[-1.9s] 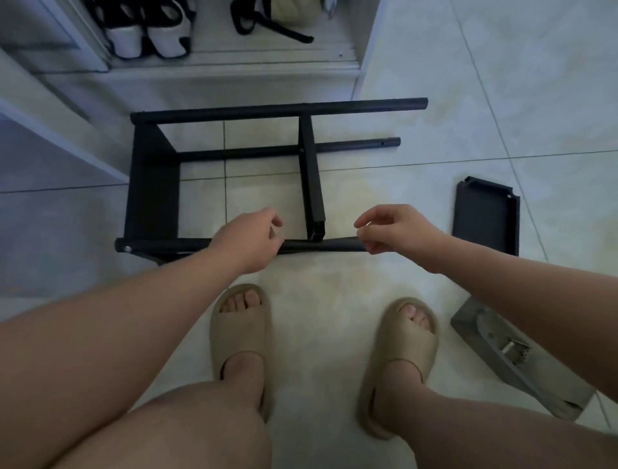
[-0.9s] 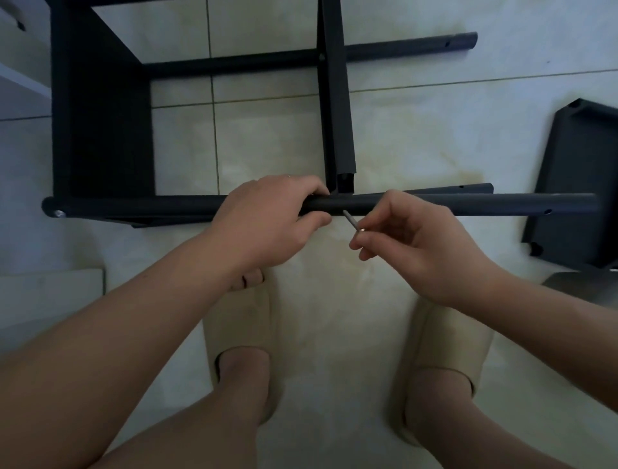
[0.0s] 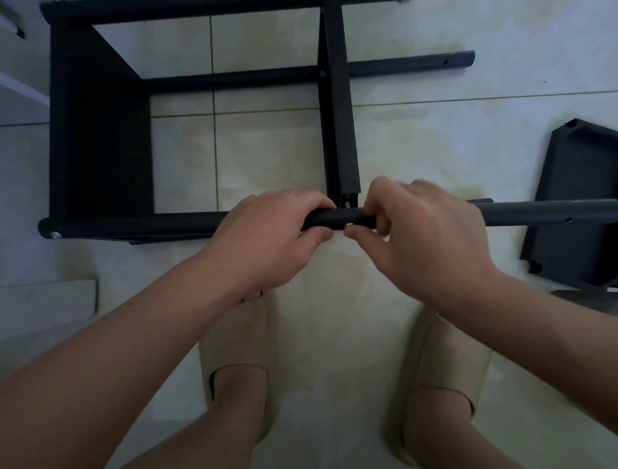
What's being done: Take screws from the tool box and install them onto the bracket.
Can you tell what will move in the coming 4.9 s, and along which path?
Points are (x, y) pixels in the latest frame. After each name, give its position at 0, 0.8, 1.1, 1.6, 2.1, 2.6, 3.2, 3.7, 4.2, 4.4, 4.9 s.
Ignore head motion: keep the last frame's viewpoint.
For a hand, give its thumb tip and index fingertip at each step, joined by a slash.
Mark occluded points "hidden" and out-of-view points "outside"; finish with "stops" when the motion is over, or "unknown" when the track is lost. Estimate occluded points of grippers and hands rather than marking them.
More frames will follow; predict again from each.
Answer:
black metal shelf rack: (337, 118) (338, 107) (337, 107) (338, 107) (336, 103) (333, 95) (329, 118) stops
silver screw: (349, 226) (352, 215) (352, 212) (353, 211) stops
translucent plastic tool box: (591, 305) (591, 305) (591, 305) (591, 305) (591, 305) (591, 305) (591, 305) outside outside outside outside
left hand: (331, 225)/(340, 215) (354, 157)/(338, 184) (354, 156)/(334, 180) (352, 151)/(335, 177) (350, 155)/(334, 181) (364, 133)/(332, 115) outside (608, 329)/(587, 318) (608, 333)/(591, 335) (609, 334)/(593, 337) (608, 335)/(587, 337)
right hand: (350, 226)/(375, 217) (353, 205)/(384, 203) (353, 202)/(386, 198) (353, 200)/(390, 197) (351, 197)/(386, 191) (376, 229)/(397, 166) outside outside outside/(610, 360) outside/(608, 357) outside/(607, 365)

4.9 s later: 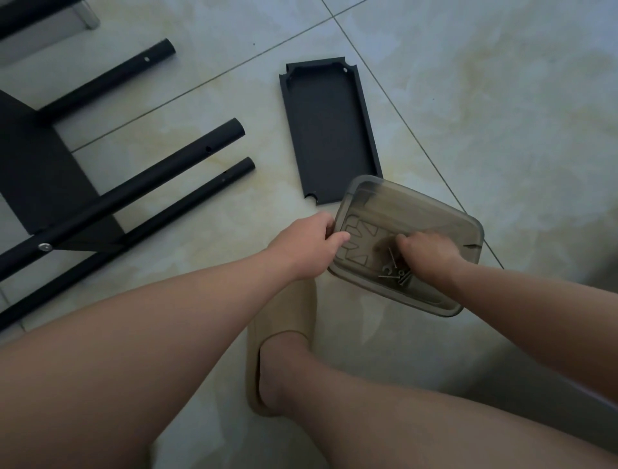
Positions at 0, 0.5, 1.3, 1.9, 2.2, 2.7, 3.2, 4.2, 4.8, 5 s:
black metal shelf rack: (50, 176) (50, 176) (50, 176) (35, 152) (49, 159) (88, 191) (95, 190) (103, 190) stops
silver screw: (44, 247) (44, 247) (44, 247) (44, 247) (49, 263) (71, 313) (65, 314) (73, 310) stops
translucent plastic tool box: (404, 246) (404, 245) (154, 229) stops
small metal nut: hidden hidden outside hidden hidden hidden hidden (61, 249) hidden hidden
left hand: (346, 230)/(329, 241) (342, 221)/(325, 228) outside outside/(16, 201) (35, 195)/(31, 224) (74, 239)/(54, 272) (59, 269)/(83, 273) (61, 253)/(66, 246) (97, 276)/(97, 272) (99, 281)/(97, 278)
right hand: (414, 246)/(407, 244) (414, 241)/(406, 238) outside (44, 247)/(69, 223) (52, 261)/(84, 239) (78, 315)/(105, 289) (65, 312)/(55, 211) (79, 308)/(54, 220) stops

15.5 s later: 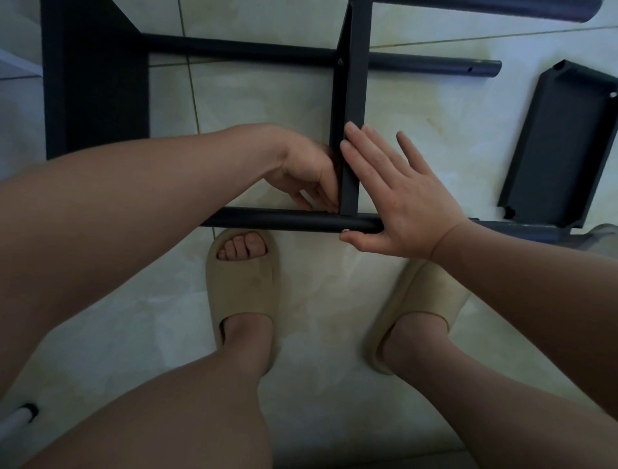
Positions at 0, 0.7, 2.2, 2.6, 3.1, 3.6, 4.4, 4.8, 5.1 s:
black metal shelf rack: (350, 104) (349, 106) (349, 105) (349, 105) (394, 92) (400, 91) stops
silver screw: (346, 230) (346, 231) (345, 231) (346, 230) (413, 219) (419, 216) stops
left hand: (334, 208)/(346, 208) (341, 204)/(348, 209) (339, 212)/(354, 205) (340, 206)/(348, 215) (398, 197)/(403, 197) (403, 195)/(411, 187) (407, 190)/(409, 192) (404, 195)/(410, 196) (400, 196)/(411, 195)
right hand: (341, 225)/(352, 137) (341, 225)/(352, 138) (341, 225)/(352, 138) (342, 225)/(353, 139) (404, 213)/(412, 128) stops

